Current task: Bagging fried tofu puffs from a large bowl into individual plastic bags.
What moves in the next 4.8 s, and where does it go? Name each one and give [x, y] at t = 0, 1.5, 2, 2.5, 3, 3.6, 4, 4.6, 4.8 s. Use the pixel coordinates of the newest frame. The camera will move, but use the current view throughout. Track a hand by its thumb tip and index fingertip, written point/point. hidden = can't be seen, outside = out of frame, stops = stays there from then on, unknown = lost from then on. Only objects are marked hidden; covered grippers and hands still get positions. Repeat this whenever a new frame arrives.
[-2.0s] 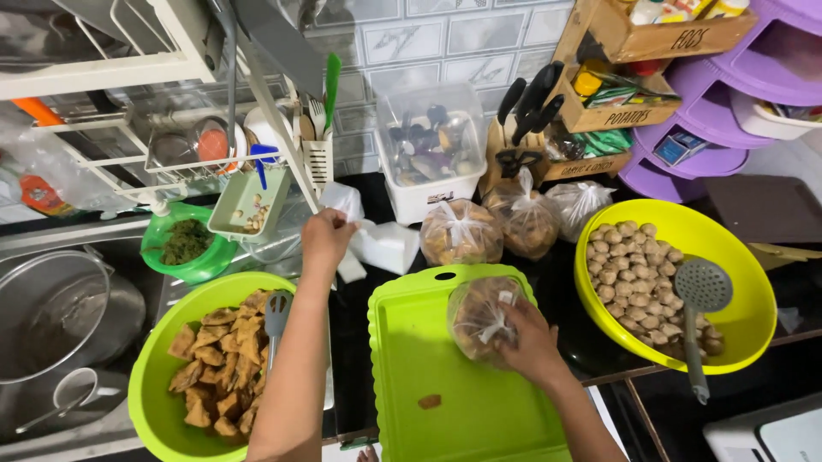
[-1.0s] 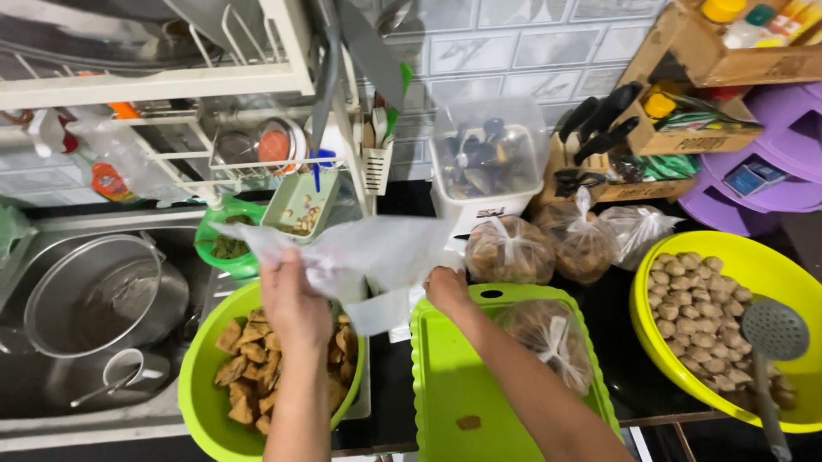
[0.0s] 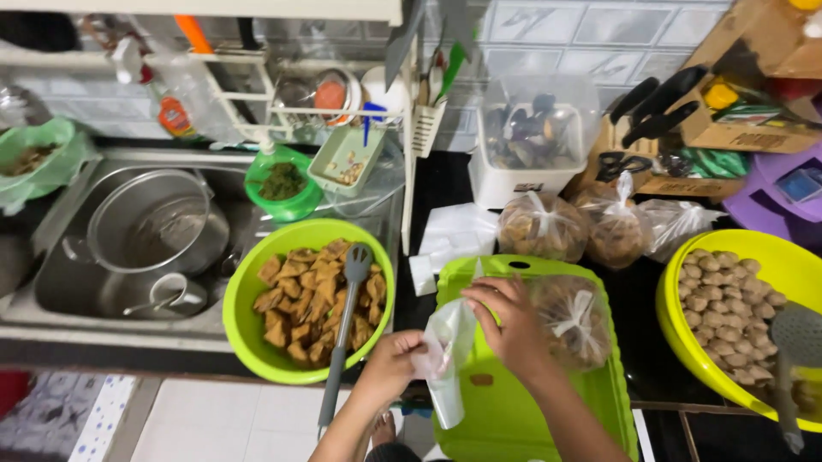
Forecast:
clear plastic bag: [448, 346] [479, 361] [475, 402] [451, 366] [313, 329] [240, 333] [277, 304] [332, 328] [375, 343]
gray kitchen tongs: [344, 327] [344, 327] [344, 327] [344, 327] [344, 327] [365, 323] [521, 368] [512, 345] [519, 351]
left hand: [428, 362]/[447, 345] [412, 378]/[392, 397] [438, 381]/[451, 372] [425, 364]/[429, 362] [256, 361]/[254, 349] [186, 370]/[197, 368] [220, 332]/[226, 329] [292, 342]/[286, 324] [344, 364]/[344, 340]
right hand: [474, 303]/[464, 294] [559, 323]/[555, 312] [488, 395]/[500, 369] [458, 374]/[480, 325] [453, 345]/[440, 336] [368, 429]/[359, 414] outside [535, 386]/[539, 360] [414, 395]/[394, 381]

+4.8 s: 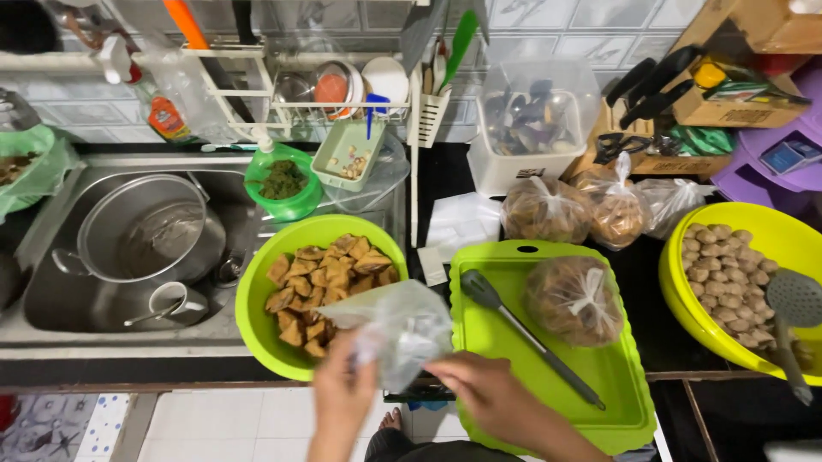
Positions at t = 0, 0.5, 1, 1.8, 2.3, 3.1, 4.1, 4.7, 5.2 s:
clear plastic bag: [401, 331] [390, 316] [286, 334] [274, 331] [306, 319] [265, 324] [254, 329] [247, 329] [256, 333]
handful of fried tofu puffs: hidden hidden hidden [369, 249] [328, 329] [272, 319] hidden hidden hidden
left hand: [371, 354]/[370, 331] [429, 401]/[407, 350] [234, 345]/[230, 321] [217, 337]/[223, 319] [281, 322]/[285, 295] [197, 311]/[223, 301] [229, 290]/[259, 289] [182, 294]/[224, 292] [199, 302]/[235, 300]
right hand: [446, 379]/[424, 368] [383, 284]/[383, 297] [346, 312]/[321, 323] [364, 255]/[363, 239] [303, 323]/[285, 319] [327, 293]/[324, 266] [286, 331]/[254, 311] [359, 277]/[349, 257] [374, 292]/[373, 271]

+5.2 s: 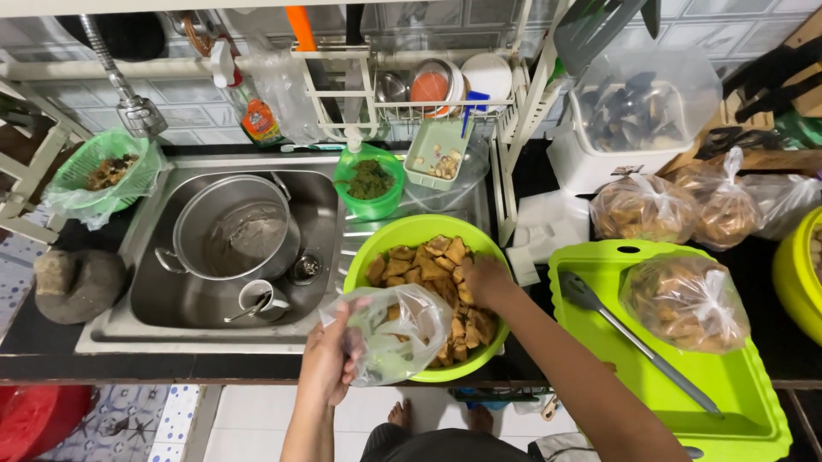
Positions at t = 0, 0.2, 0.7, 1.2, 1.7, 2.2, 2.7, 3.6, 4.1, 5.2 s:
clear plastic bag: [396, 334] [397, 332] [405, 331] [430, 335] [422, 346] [415, 352] [405, 345] [399, 336] [401, 338] [407, 348]
handful of fried tofu puffs: hidden [466, 286] [413, 355] hidden hidden hidden hidden hidden hidden hidden
left hand: [345, 302]/[369, 300] [361, 314]/[357, 349] [384, 323]/[379, 354] [390, 329]/[394, 372] [375, 334]/[395, 317] [363, 336]/[372, 378] [353, 330]/[366, 341] [353, 329]/[369, 324] [355, 333]/[370, 325] [360, 320]/[375, 303]
right hand: [472, 292]/[468, 270] [476, 290]/[477, 284] [428, 365]/[404, 332] [454, 366]/[460, 289] [441, 393]/[450, 315] [483, 295]/[469, 266] [456, 318]/[454, 271] [440, 306]/[454, 281] [449, 260]/[437, 255] [415, 346]/[408, 339]

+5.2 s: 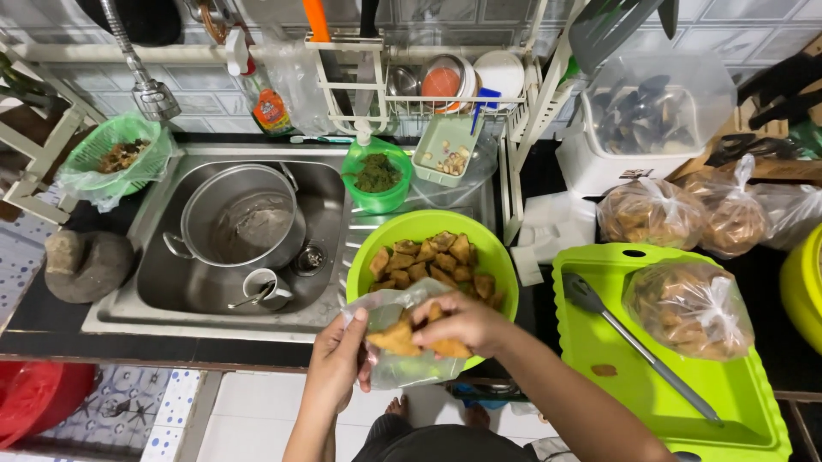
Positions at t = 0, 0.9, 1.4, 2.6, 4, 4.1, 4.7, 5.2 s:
clear plastic bag: [408, 341] [405, 328] [412, 319] [413, 319] [411, 309] [410, 309] [415, 315] [416, 314]
handful of fried tofu puffs: hidden hidden hidden hidden [469, 302] [472, 295] [424, 315] [421, 306]
left hand: [363, 312]/[379, 296] [364, 296]/[380, 282] [362, 292]/[377, 276] [377, 301]/[388, 281] [360, 297]/[381, 322] [361, 299]/[377, 327] [375, 299]/[393, 286] [363, 301]/[381, 289]
right hand: [416, 340]/[410, 333] [426, 309]/[410, 298] [457, 346]/[473, 304] [395, 329]/[389, 294] [480, 314]/[473, 305] [475, 303]/[475, 299] [428, 315]/[424, 299] [457, 268]/[442, 259]

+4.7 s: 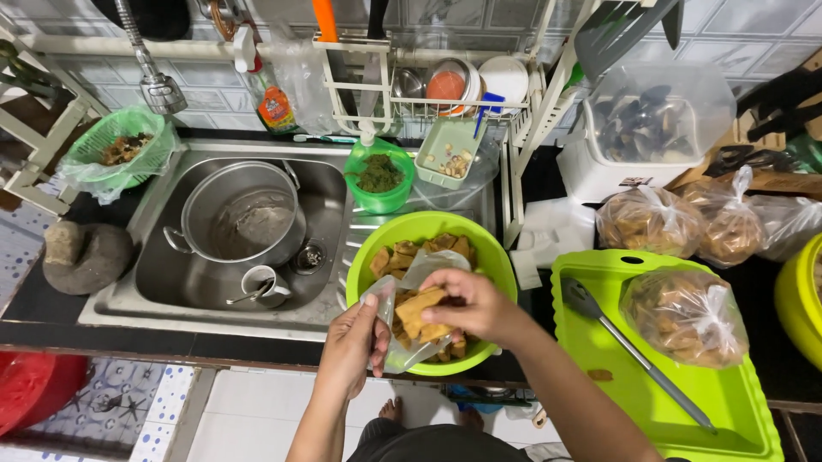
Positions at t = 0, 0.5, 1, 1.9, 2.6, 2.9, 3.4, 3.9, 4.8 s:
handful of fried tofu puffs: hidden hidden hidden [464, 249] [402, 295] hidden hidden hidden hidden
left hand: [374, 297]/[393, 285] [362, 299]/[380, 287] [345, 302]/[366, 291] [347, 302]/[369, 292] [362, 297]/[385, 302] [356, 295]/[377, 287] [351, 290]/[374, 282] [350, 294]/[372, 285] [326, 271]/[357, 265]
right hand: [426, 314]/[422, 299] [456, 269]/[442, 259] [465, 267]/[438, 238] [458, 270]/[462, 229] [402, 317]/[390, 287] [412, 322]/[396, 279] [480, 286]/[480, 294] [474, 273]/[471, 281] [466, 259]/[451, 237]

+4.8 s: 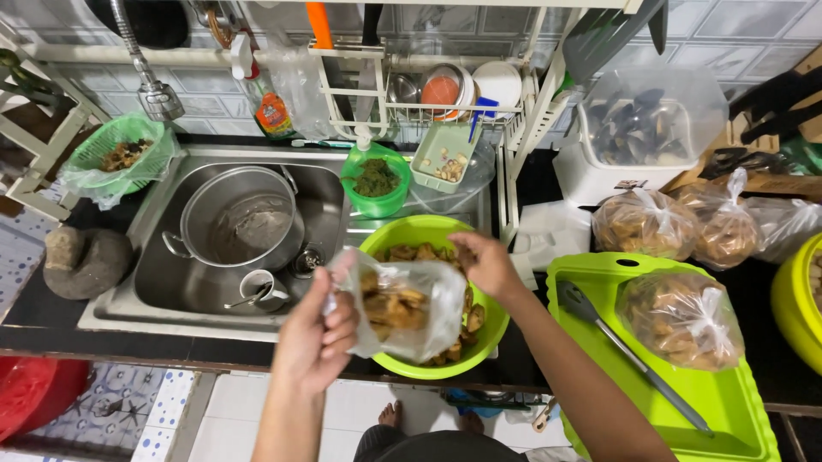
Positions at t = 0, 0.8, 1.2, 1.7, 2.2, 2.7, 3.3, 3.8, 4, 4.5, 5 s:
clear plastic bag: [405, 308] [297, 333] [350, 312] [433, 319] [424, 315] [404, 316] [404, 318] [408, 318] [407, 319] [414, 315] [411, 312]
handful of fried tofu puffs: hidden [426, 259] [457, 261] [509, 235] [416, 311] [394, 313] hidden hidden hidden hidden hidden
handful of fried tofu puffs: hidden hidden hidden hidden hidden hidden hidden hidden [457, 261] [453, 246] [407, 311]
left hand: [321, 274]/[351, 268] [196, 322]/[237, 291] [259, 288]/[300, 261] [374, 274]/[390, 281] [374, 281]/[385, 281] [328, 283]/[352, 268] [331, 286]/[354, 272] [335, 284]/[358, 270] [337, 285]/[360, 271] [358, 286]/[364, 289] [362, 284]/[380, 275]
right hand: [462, 262]/[447, 240] [442, 293]/[422, 263] [459, 259]/[450, 244] [542, 225]/[490, 218] [419, 315]/[407, 280] [465, 263]/[452, 239] [444, 294]/[454, 265] [450, 286]/[451, 259] [461, 289]/[457, 258] [461, 263]/[450, 247] [416, 328]/[384, 284]

